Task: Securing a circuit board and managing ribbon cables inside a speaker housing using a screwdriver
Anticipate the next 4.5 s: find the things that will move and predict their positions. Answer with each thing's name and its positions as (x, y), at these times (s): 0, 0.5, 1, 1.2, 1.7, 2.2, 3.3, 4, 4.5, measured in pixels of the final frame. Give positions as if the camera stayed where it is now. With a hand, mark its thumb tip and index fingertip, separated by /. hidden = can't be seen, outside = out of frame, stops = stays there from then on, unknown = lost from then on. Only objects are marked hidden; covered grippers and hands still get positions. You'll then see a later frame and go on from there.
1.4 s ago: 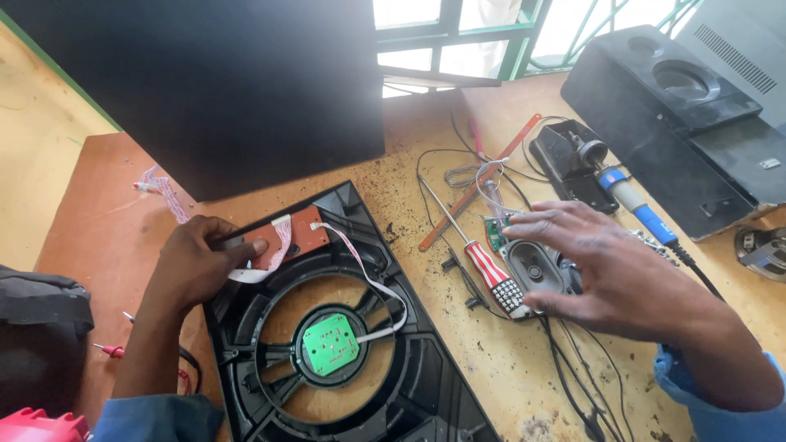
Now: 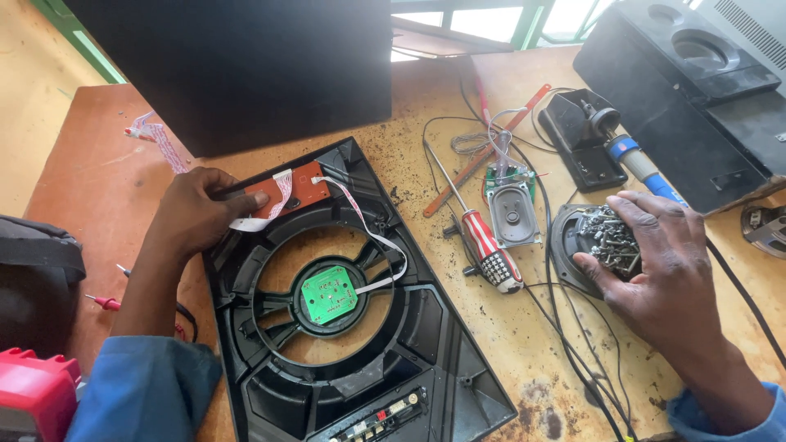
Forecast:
black plastic speaker housing panel: (344, 307) (340, 301) (348, 304) (349, 304) (354, 305) (355, 304) (357, 303) (353, 295) (356, 291)
left hand: (264, 197)/(240, 210) (263, 197)/(240, 212) (265, 198)/(242, 209) (267, 196)/(244, 200) (271, 191)/(246, 196) (263, 182)/(247, 177) (216, 181)/(195, 180) (198, 189)/(180, 170) (230, 192)/(189, 168)
right hand: (579, 256)/(611, 202) (575, 259)/(621, 183) (560, 283)/(588, 190) (509, 306)/(522, 211) (465, 278)/(481, 206) (483, 243)/(522, 183) (500, 247)/(547, 195) (302, 175)/(300, 142) (300, 192)/(295, 166)

